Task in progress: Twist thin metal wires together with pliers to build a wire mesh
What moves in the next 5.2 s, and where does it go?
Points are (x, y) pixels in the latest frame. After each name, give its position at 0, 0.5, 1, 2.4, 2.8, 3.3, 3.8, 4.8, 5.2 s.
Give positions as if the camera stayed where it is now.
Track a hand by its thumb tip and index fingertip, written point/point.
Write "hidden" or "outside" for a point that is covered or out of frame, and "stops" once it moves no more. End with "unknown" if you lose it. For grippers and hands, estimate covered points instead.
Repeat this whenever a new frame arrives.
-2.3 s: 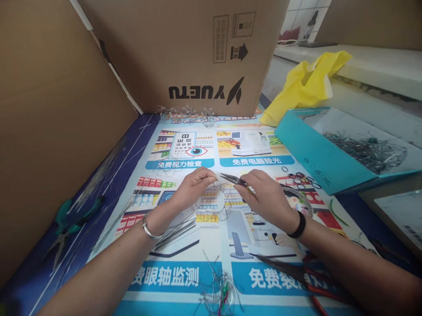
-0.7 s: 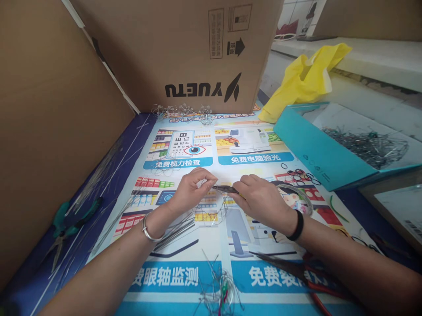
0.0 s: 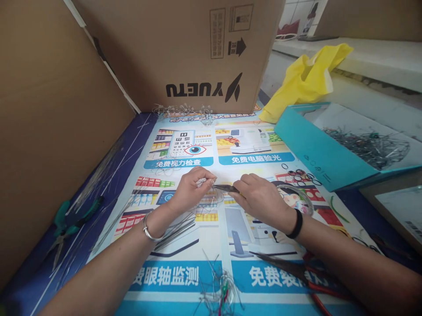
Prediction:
needle-nose pliers with yellow handles: (233, 189) (234, 187) (235, 185) (244, 180) (246, 179) (237, 178) (230, 179) stops
thin wire mesh piece: (210, 201) (210, 199) (209, 198) (216, 191) (217, 191) (219, 191) (219, 193) stops
left hand: (213, 180)/(216, 183) (211, 178)/(212, 181) (208, 176)/(210, 180) (208, 173)/(204, 183) (208, 175)/(205, 184) (208, 175)/(206, 184) (210, 176)/(208, 184) stops
right hand: (232, 192)/(238, 191) (232, 191)/(239, 190) (233, 189)/(240, 189) (244, 182)/(250, 182) (244, 181)/(251, 181) (237, 180)/(244, 181) (233, 180)/(239, 183) (241, 180)/(242, 184) (242, 180)/(241, 185)

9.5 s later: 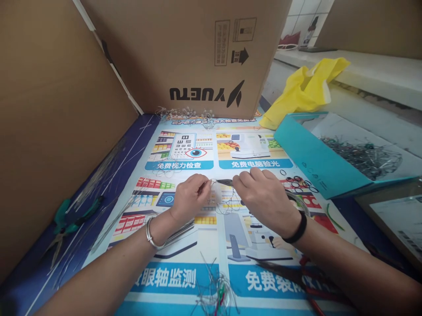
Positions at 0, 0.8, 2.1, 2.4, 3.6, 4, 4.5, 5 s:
right hand: (243, 183)/(240, 185) (239, 183)/(238, 183) (241, 182)/(238, 182) (241, 182)/(239, 183) (240, 183)/(238, 184) (234, 185)/(239, 187) (233, 189)/(235, 186) (232, 190)/(234, 187)

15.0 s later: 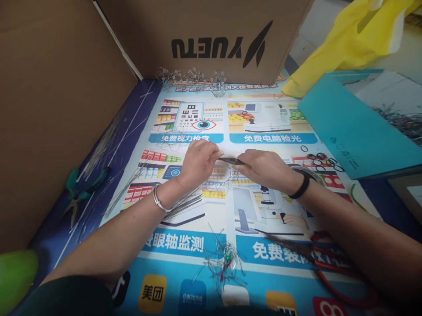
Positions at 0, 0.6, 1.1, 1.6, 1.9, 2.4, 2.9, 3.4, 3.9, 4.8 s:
needle-nose pliers with yellow handles: (239, 162) (245, 157) (244, 159) (240, 165) (240, 164) (243, 157) (236, 214) (246, 236) (227, 246) (211, 261)
thin wire mesh piece: (217, 174) (213, 173) (214, 174) (214, 176) (214, 176) (214, 163) stops
left hand: (223, 152)/(217, 158) (219, 152)/(215, 156) (218, 154)/(214, 157) (222, 155)/(218, 158) (222, 155)/(218, 158) (216, 146)/(213, 150) (216, 148)/(215, 147) (220, 150)/(215, 148) (217, 147)/(213, 142) (217, 147)/(215, 143)
right hand: (236, 166)/(242, 166) (240, 161)/(244, 163) (240, 165)/(243, 164) (237, 168)/(243, 168) (237, 168)/(243, 167) (239, 161)/(243, 159) (237, 214)/(242, 211) (253, 230)/(257, 232) (237, 235)/(244, 244) (217, 255)/(222, 255)

